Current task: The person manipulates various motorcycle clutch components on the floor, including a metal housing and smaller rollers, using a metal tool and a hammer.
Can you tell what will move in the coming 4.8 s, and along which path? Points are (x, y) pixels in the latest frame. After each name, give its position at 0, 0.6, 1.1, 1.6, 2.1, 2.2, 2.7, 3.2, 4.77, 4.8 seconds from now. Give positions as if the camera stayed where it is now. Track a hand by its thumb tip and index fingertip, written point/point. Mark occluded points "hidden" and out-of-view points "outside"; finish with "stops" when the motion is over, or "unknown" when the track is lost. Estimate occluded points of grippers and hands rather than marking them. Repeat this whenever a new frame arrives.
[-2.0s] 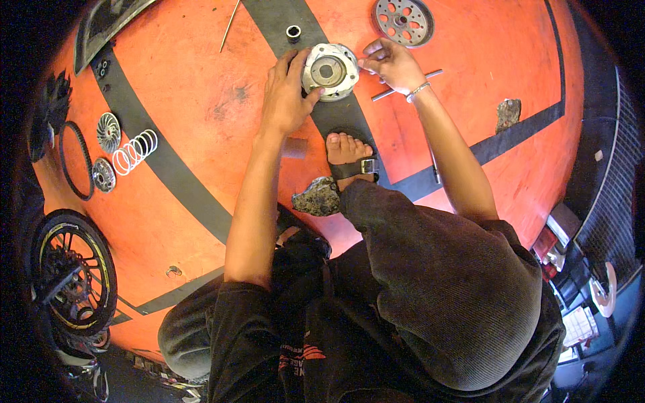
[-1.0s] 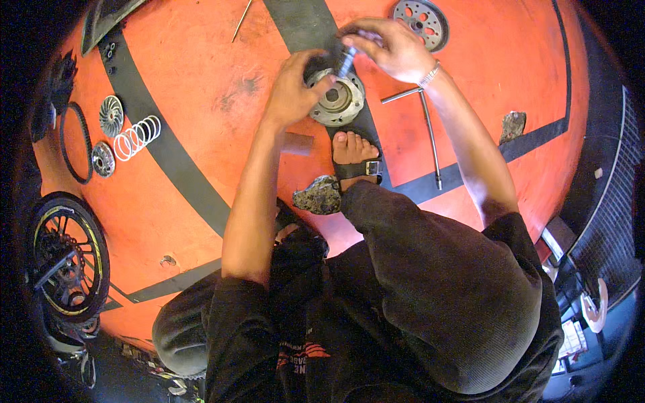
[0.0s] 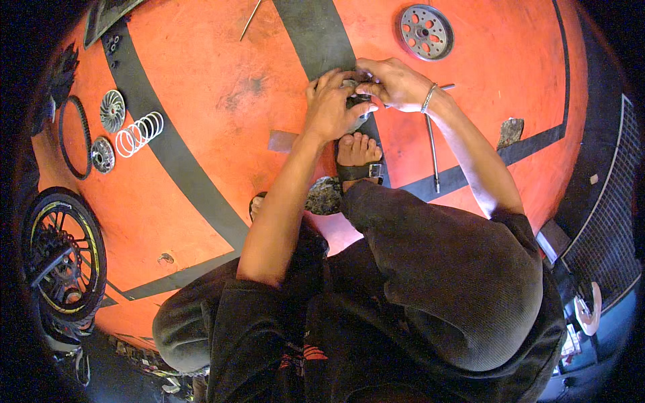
round metal clutch plate assembly: (354, 108) (354, 110) (353, 116) (371, 55) stops
metal socket: (358, 89) (361, 96) (243, 84) (264, 86) (329, 96) (348, 109) (431, 122) (435, 112) (437, 133) (437, 133)
white coil spring: (139, 134) (139, 134) (139, 134) (139, 134) (139, 134) (139, 134) (139, 134) (148, 145) (469, 106) (479, 102)
left hand: (375, 109)/(365, 90) (372, 113)/(358, 95) (254, 80)/(243, 76) (278, 89)/(263, 82) (333, 110)/(329, 93) (350, 121)/(344, 105) (396, 145)/(392, 124) (168, 115)/(142, 137) (132, 156)/(120, 141) (128, 168)/(117, 154)
right hand: (358, 89)/(361, 77) (323, 73)/(311, 31) (357, 109)/(365, 85) (363, 66)/(375, 53) (410, 137)/(416, 127) (415, 134)/(419, 128) (419, 126)/(431, 116) (416, 125)/(443, 110) (492, 111)/(494, 105) (491, 103)/(498, 99)

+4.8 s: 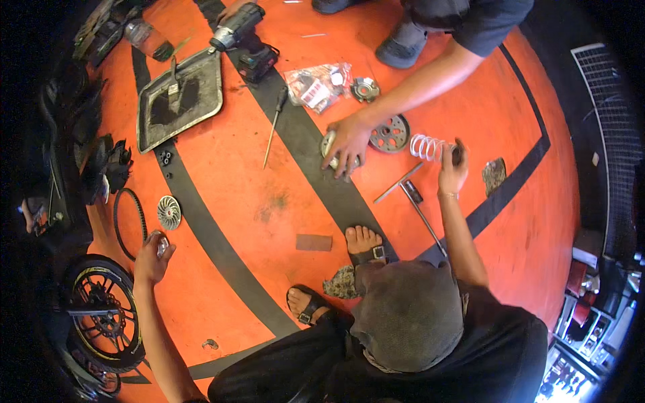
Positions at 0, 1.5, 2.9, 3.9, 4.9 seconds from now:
white coil spring: (430, 149) (314, 35) stops
small plastic parts packet: hidden hidden (298, 129) (301, 200) (294, 256)
silver notched ramp plate: (365, 90) (365, 90) (313, 134) (328, 150) (328, 150)
left hand: (172, 245)/(163, 233) (201, 299)/(194, 293) (225, 263)/(221, 255) (310, 213)/(306, 209) (299, 265)/(291, 252)
right hand: (441, 145)/(448, 139) (363, 119)/(368, 101) (305, 137)/(308, 127) (314, 220)/(315, 209) (301, 140)/(308, 104)

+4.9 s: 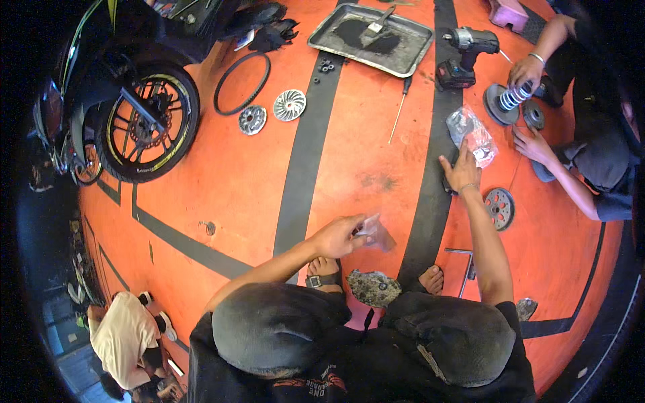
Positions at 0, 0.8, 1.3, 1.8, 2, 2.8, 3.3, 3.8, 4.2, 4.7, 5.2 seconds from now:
left hand: (368, 241)/(371, 226) (372, 243)/(378, 228) (365, 238)/(364, 227) (365, 237)/(364, 227) (364, 238)/(363, 227) (368, 238)/(369, 228) (369, 242)/(370, 230) (365, 240)/(362, 231) (362, 235)/(359, 226) (361, 233)/(361, 222) (356, 232)/(359, 222)
right hand: (444, 158)/(469, 140) (444, 161)/(466, 148) (442, 164)/(464, 148) (445, 162)/(464, 149) (444, 162)/(463, 149) (446, 165)/(466, 152) (444, 168)/(464, 155) (444, 165)/(464, 151) stops

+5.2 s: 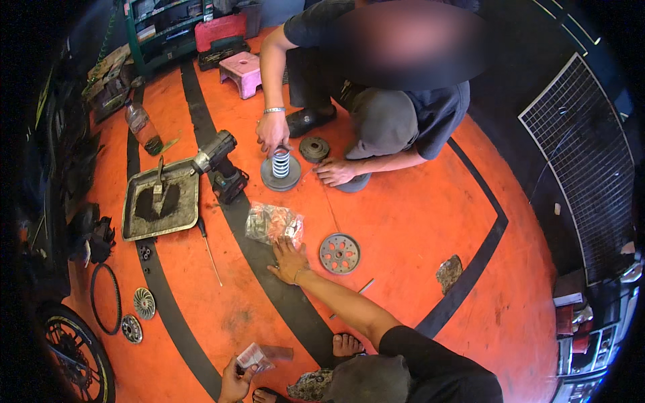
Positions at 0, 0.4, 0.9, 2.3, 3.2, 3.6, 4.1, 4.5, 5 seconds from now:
small plastic parts packet: (253, 359) (254, 358) (251, 360) (251, 361) (251, 361) (253, 359) (230, 350) (239, 354) (241, 348)
left hand: (254, 368)/(250, 359) (254, 367)/(248, 358) (254, 368)/(249, 362) (254, 369)/(247, 362) (255, 369)/(249, 357) (255, 367)/(250, 355) (239, 354)/(239, 348) (247, 356)/(246, 358) (247, 350)/(243, 347)
right hand: (270, 267)/(276, 242) (270, 267)/(277, 241) (268, 266)/(275, 240) (268, 266)/(277, 239) (265, 262)/(276, 238) (257, 259)/(268, 233) (247, 364)/(249, 352) (254, 354)/(253, 348) (253, 347)/(257, 341)

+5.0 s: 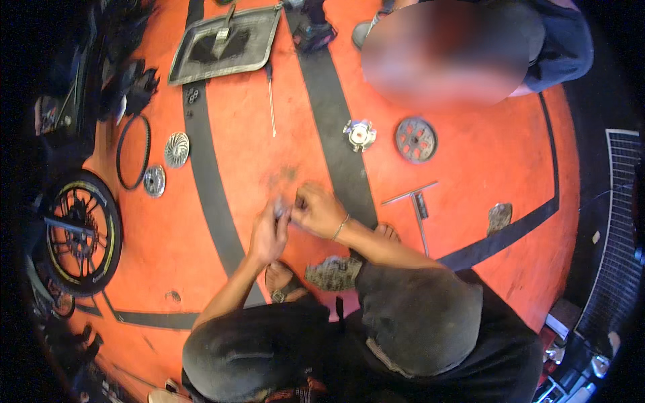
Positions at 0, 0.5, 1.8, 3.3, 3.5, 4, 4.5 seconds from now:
small plastic parts packet: (281, 208) (303, 201) (301, 202) (275, 188) stops
silver notched ramp plate: (359, 134) (359, 134) (359, 134) (359, 134) (359, 134) (362, 140) (388, 120)
small black slider piece: hidden (315, 198) (309, 197) (349, 193) (370, 184) (414, 167) (431, 148)
left hand: (286, 211)/(282, 208) (298, 205)/(296, 207) (303, 208)/(299, 209) (286, 158)/(278, 131) (331, 143)/(328, 121) (360, 138)/(353, 128) (392, 122)/(374, 102)
right hand: (293, 209)/(301, 204) (320, 192)/(325, 190) (318, 202)/(312, 191) (351, 198)/(353, 189) (363, 187)/(365, 181) (417, 173)/(408, 158) (435, 155)/(428, 141)

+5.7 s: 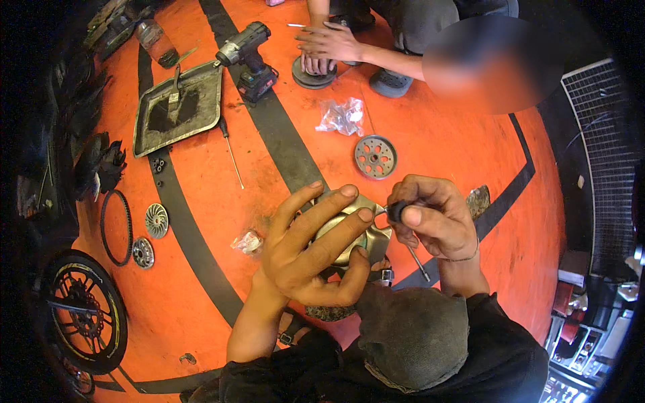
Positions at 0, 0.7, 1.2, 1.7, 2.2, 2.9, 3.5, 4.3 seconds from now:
T-handle wrench: (415, 257) (415, 257) (415, 257) (415, 257) (404, 238) (392, 199) (374, 196) (358, 186)
silver notched ramp plate: (353, 232) (359, 245) (376, 259) (352, 214) (329, 185) (322, 188) (320, 199) (275, 177)
small black slider piece: (398, 213) (378, 227) (389, 243) (371, 189) (341, 164) (339, 167) (312, 160) (282, 152)
left hand: (352, 245)/(361, 253) (363, 254)/(357, 259) (378, 261)/(375, 258) (340, 218)/(359, 190) (325, 178)/(320, 158) (316, 192)/(328, 170) (312, 198)/(333, 172) (271, 167)/(266, 151)
right hand: (406, 217)/(396, 222) (382, 226)/(395, 237) (390, 235)/(390, 249) (376, 175)/(375, 205) (402, 240)/(413, 233) (406, 222)/(402, 204) (396, 217)/(387, 195) (370, 207)/(366, 191)

